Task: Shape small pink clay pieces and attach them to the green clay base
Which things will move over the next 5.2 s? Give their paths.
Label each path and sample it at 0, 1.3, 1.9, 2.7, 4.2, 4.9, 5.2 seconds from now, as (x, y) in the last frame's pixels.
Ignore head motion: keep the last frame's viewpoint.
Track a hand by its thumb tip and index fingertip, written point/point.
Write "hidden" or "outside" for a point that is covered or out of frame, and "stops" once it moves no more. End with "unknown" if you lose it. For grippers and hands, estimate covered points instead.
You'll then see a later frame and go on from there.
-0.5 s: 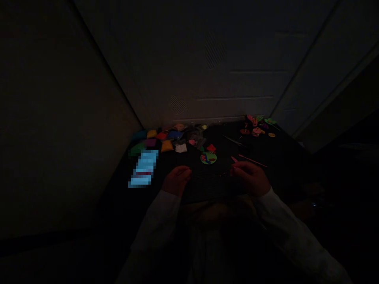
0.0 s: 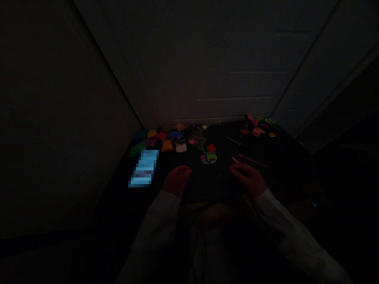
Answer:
small pink clay piece: (226, 174) (226, 174) (226, 174) hidden (220, 177) stops
right hand: (231, 172)/(229, 170) (220, 180)/(219, 177) (230, 177)/(226, 171) (223, 184)/(220, 175) (226, 181)/(223, 174) stops

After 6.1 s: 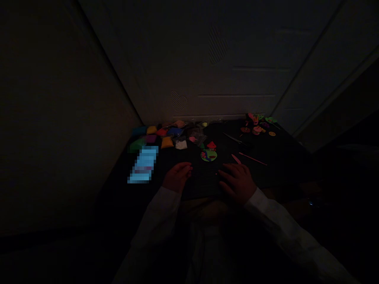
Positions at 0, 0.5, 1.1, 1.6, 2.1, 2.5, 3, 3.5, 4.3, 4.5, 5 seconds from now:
right hand: (222, 184)/(219, 172) (218, 189)/(214, 176) (218, 188)/(214, 176) (216, 192)/(211, 179) (214, 194)/(210, 180) (214, 194)/(210, 180) (213, 195)/(210, 180) (214, 195)/(210, 181) (213, 195)/(209, 182) (213, 196)/(209, 183) (212, 201)/(209, 183)

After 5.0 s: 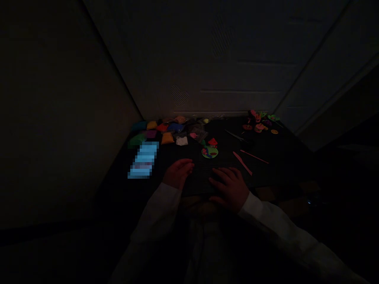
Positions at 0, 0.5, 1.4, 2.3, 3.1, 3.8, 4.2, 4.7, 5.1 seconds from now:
right hand: (213, 198)/(210, 180) (216, 193)/(209, 180) (217, 189)/(213, 176) (213, 188)/(209, 179) (214, 188)/(210, 178) (220, 184)/(215, 176) (219, 186)/(214, 178) (215, 177)/(210, 171) (213, 170)/(209, 168)

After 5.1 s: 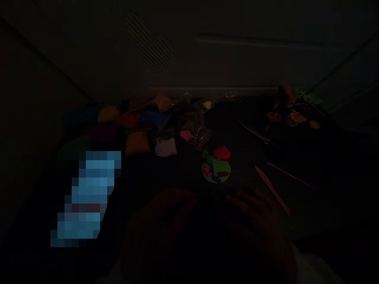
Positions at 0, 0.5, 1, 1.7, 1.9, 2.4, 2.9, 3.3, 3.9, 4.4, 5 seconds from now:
left hand: (193, 201)/(191, 199) (192, 197)/(192, 192) (195, 201)/(195, 192) (199, 203)/(200, 192) (201, 208)/(203, 196) (211, 245)/(223, 231) (214, 248)/(224, 229) (217, 248)/(222, 230) (218, 248)/(223, 230) (218, 247)/(223, 230) (217, 246)/(226, 226)
right hand: (230, 225)/(221, 217) (228, 225)/(220, 215) (236, 237)/(225, 221) (233, 254)/(223, 234) (234, 253)/(222, 233) (235, 252)/(223, 232) (236, 254)/(224, 232) (235, 252)/(224, 230) stops

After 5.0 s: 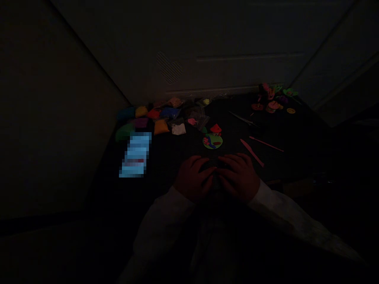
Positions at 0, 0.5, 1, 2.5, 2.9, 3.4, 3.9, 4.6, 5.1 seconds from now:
right hand: (222, 179)/(216, 170) (223, 180)/(216, 171) (233, 176)/(228, 169) (230, 176)/(225, 166) (230, 177)/(225, 167) (229, 177)/(225, 168) (230, 176)/(225, 166) (227, 180)/(220, 168) (228, 179)/(221, 169)

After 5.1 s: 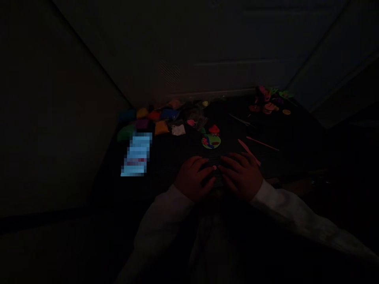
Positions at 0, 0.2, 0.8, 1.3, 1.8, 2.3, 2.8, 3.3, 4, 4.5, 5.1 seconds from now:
left hand: (212, 179)/(216, 168) (212, 179)/(216, 168) (212, 179)/(215, 168) (211, 173)/(215, 167) stops
right hand: (225, 177)/(219, 167) (225, 177)/(219, 168) (225, 176)/(219, 168) (233, 173)/(225, 165) (227, 175)/(221, 164) (226, 173)/(220, 163) (226, 175)/(220, 166) (227, 173)/(221, 166) (221, 166)/(220, 165) stops

